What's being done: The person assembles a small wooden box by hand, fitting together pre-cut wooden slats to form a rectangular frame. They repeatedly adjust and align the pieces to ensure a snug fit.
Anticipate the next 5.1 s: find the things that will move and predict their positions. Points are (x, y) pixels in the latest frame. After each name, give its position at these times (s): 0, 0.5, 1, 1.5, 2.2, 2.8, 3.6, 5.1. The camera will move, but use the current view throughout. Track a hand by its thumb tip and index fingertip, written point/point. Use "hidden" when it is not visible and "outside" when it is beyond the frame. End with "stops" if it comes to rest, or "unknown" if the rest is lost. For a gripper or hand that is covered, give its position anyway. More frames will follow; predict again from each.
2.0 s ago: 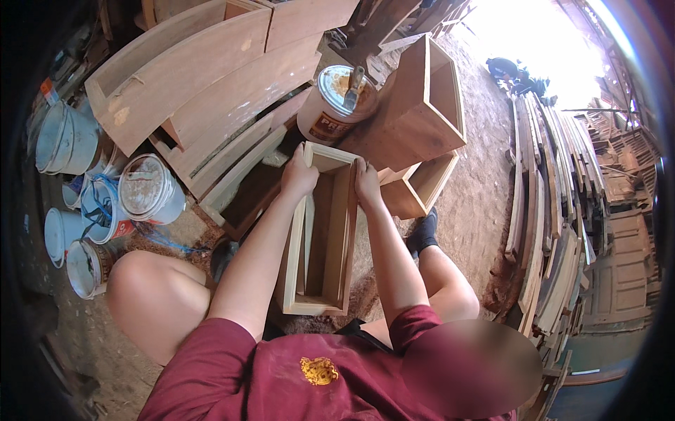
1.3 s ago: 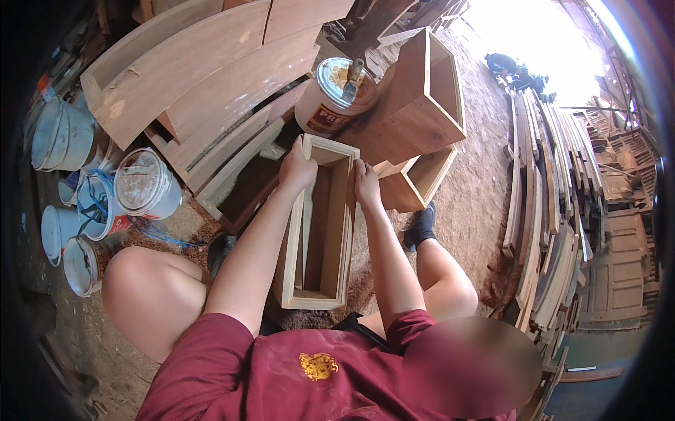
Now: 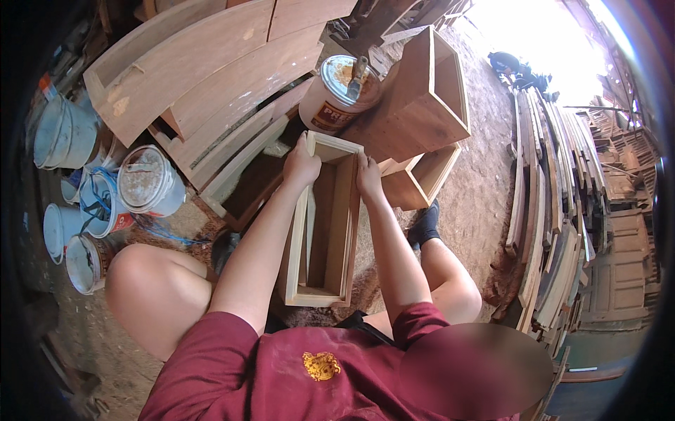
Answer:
left hand: (313, 157)/(300, 131) (313, 157)/(301, 132) (312, 156)/(302, 130) (312, 156)/(301, 129) (319, 156)/(310, 128) (302, 157)/(293, 130) (313, 158)/(301, 134) outside/(512, 397)
right hand: (362, 150)/(359, 156) (364, 152)/(358, 159) (362, 167)/(357, 171) (359, 169)/(355, 171) (369, 147)/(360, 154) (352, 150)/(350, 149) (347, 164)/(360, 156) (357, 167)/(370, 156)

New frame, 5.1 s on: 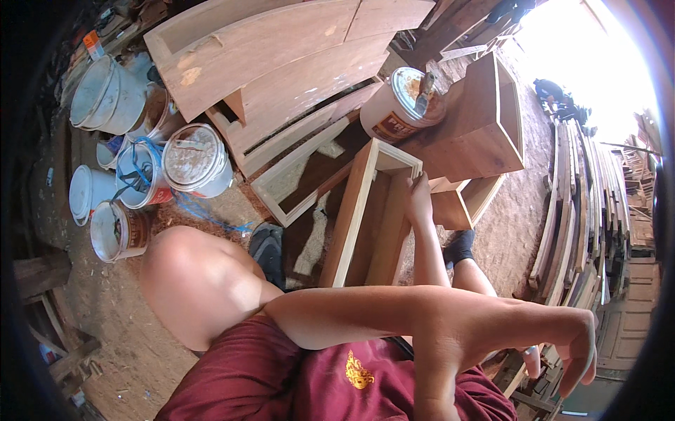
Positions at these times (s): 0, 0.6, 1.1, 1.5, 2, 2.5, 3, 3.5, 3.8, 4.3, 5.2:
left hand: outside/(557, 393) (369, 164)/(351, 141) (368, 167)/(355, 141) (369, 167)/(355, 141) (366, 165)/(355, 140) (366, 164)/(353, 139) (371, 165)/(358, 140) (365, 165)/(351, 140) (371, 166)/(357, 140) unknown
right hand: (409, 179)/(421, 170) (389, 170)/(425, 158) (387, 185)/(427, 169) (396, 186)/(415, 171) (418, 160)/(418, 158) (415, 164)/(416, 161) (421, 158)/(420, 155) (412, 165)/(413, 163) (419, 158)/(418, 156) (419, 164)/(418, 161) (408, 208)/(399, 208)

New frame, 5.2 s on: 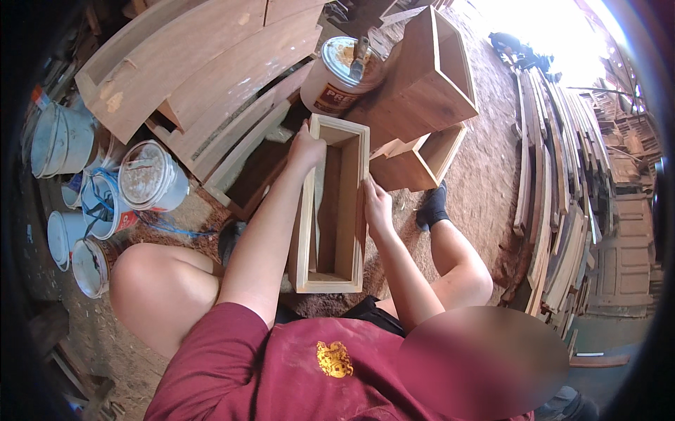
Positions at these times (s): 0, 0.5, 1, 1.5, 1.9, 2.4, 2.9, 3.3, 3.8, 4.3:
rectangular wooden box frame: (333, 204) (334, 203) (334, 205) (334, 205) (332, 204) (333, 205) (331, 204) (325, 198) (329, 196) (326, 189)
small brown sandpaper piece: hidden hidden hidden hidden hidden hidden hidden (408, 260) (416, 354) (418, 353)
right hand: (368, 179)/(360, 180) (370, 183)/(371, 177) (370, 174)/(370, 170) (369, 168)/(369, 163) (365, 170)/(367, 165) (366, 166)/(366, 162) (363, 186)/(364, 178) (398, 273)/(389, 266) (414, 359)/(403, 355) (412, 359)/(409, 352)

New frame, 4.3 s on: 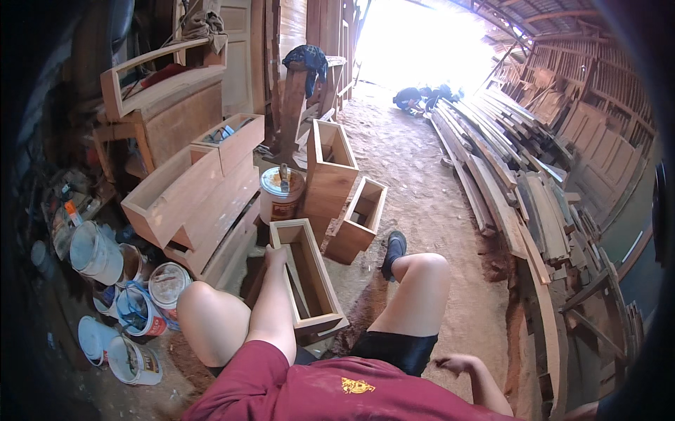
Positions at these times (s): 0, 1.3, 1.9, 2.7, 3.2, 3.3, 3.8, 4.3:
small brown sandpaper piece: (441, 362) (332, 254) hidden hidden hidden hidden hidden hidden
left hand: (283, 245)/(266, 242) (286, 228)/(277, 228) (288, 232)/(277, 231) (286, 228)/(275, 227) stops
right hand: (438, 369)/(433, 366) (323, 252)/(330, 250) (318, 233)/(319, 238) (334, 279)/(336, 276) (329, 261)/(331, 263) (324, 249)/(323, 253) (311, 222)/(309, 230) (337, 291)/(334, 287)

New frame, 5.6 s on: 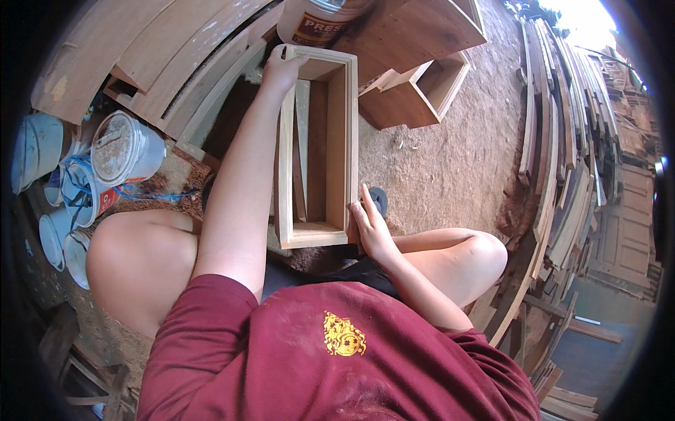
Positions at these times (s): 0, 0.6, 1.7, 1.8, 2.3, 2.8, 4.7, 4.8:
rectangular wooden box frame: (317, 145) (317, 147) (298, 141) (297, 141) (295, 139) (293, 128) (281, 122) (281, 123)
small brown sandpaper piece: (352, 226) (350, 228) (435, 209) (412, 209) (351, 212) (407, 159) (374, 149) (373, 150)
left hand: (308, 55)/(289, 45) (308, 56)/(290, 46) (294, 90)/(273, 74) (293, 93)/(274, 73) (288, 98)/(275, 77) (266, 103)/(234, 86) (340, 104)/(313, 84) (339, 104)/(312, 84)
right hand: (354, 205)/(364, 188) (355, 209)/(364, 189) (422, 191)/(422, 198) (397, 194)/(398, 199) (346, 200)/(357, 203) (399, 158)/(401, 166) (387, 112)/(382, 113) (386, 112)/(381, 112)

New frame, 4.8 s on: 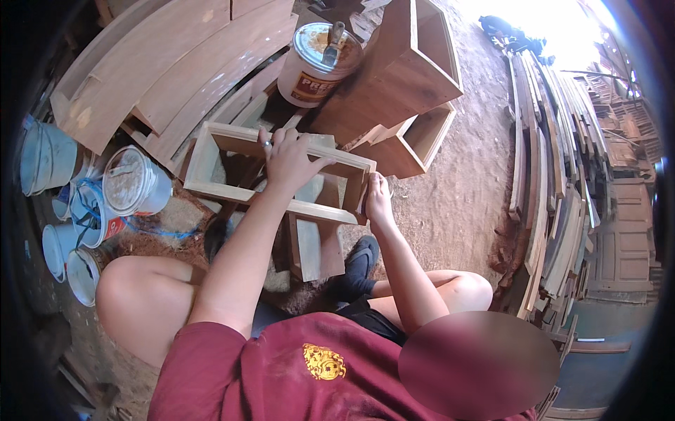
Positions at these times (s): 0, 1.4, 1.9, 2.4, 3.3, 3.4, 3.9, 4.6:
small brown sandpaper piece: (364, 201) (368, 188) (368, 187) (368, 197) (365, 194) (365, 183) (370, 181) (362, 185)
right hand: (376, 165)/(372, 165) (375, 157)/(387, 155) (374, 161)/(383, 158) (371, 167)/(382, 160) (372, 167)/(382, 163) (375, 157)/(384, 155) (372, 152)/(380, 147) (371, 156)/(380, 151)

